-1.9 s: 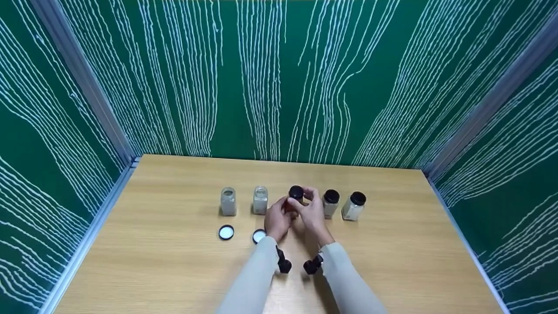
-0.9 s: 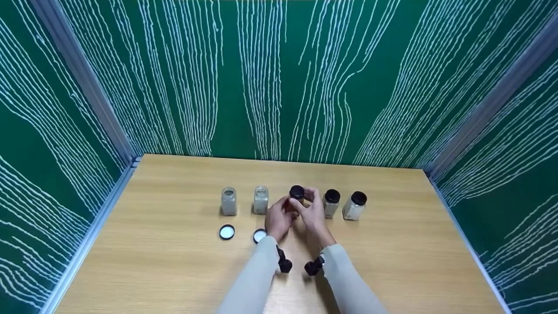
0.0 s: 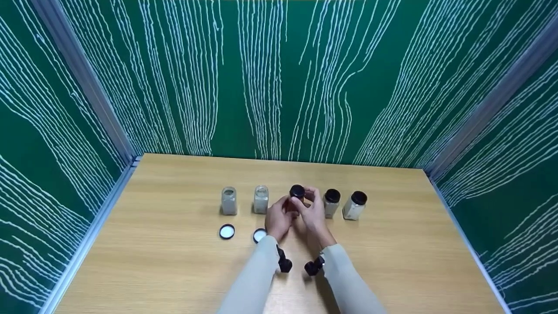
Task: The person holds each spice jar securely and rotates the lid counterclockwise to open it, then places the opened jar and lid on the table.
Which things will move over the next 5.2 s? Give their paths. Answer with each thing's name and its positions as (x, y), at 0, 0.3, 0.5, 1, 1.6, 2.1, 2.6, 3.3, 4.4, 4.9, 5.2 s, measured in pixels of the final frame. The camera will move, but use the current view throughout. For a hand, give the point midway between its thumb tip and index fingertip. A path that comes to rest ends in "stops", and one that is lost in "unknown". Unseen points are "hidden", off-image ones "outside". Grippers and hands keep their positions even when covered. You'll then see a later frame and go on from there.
black lid of the orange spice jar: (297, 191) (298, 191) (298, 191) (298, 191) (299, 187) (301, 189) (302, 192) (302, 199) (299, 232) (295, 237) (294, 238)
right hand: (310, 192) (310, 192) (311, 192) (311, 190) (312, 187) (315, 189) (313, 187) (312, 195) (307, 230) (303, 236) (302, 237)

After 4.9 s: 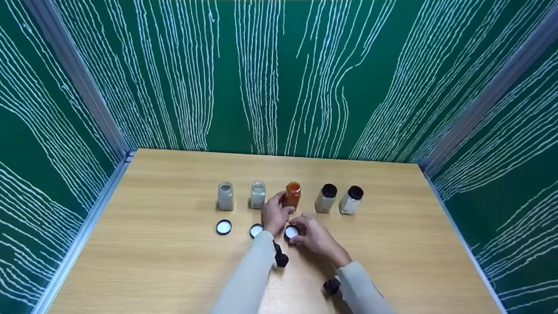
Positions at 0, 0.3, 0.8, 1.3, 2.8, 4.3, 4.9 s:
left hand: (302, 197) (301, 197) (302, 197) (301, 197) (296, 196) (307, 203) (313, 206)
right hand: (300, 231) (299, 232) (298, 234) (299, 234) (305, 227) (332, 206) (336, 206)

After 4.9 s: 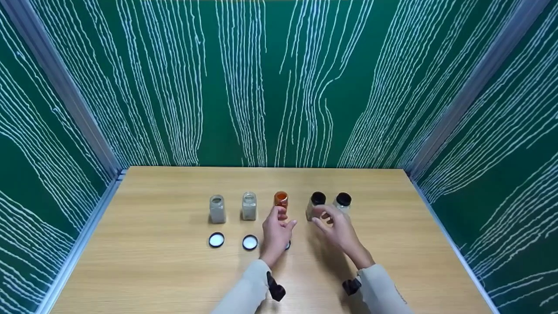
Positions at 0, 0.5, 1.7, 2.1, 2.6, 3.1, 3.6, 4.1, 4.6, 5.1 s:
left hand: (303, 214) (312, 215) (323, 209) (323, 209) (322, 208) (324, 206) (325, 208) (321, 207) stops
right hand: (324, 212) (328, 208) (335, 202) (336, 203) (335, 202) (334, 204) (333, 204) (329, 200) (323, 199) (322, 199)

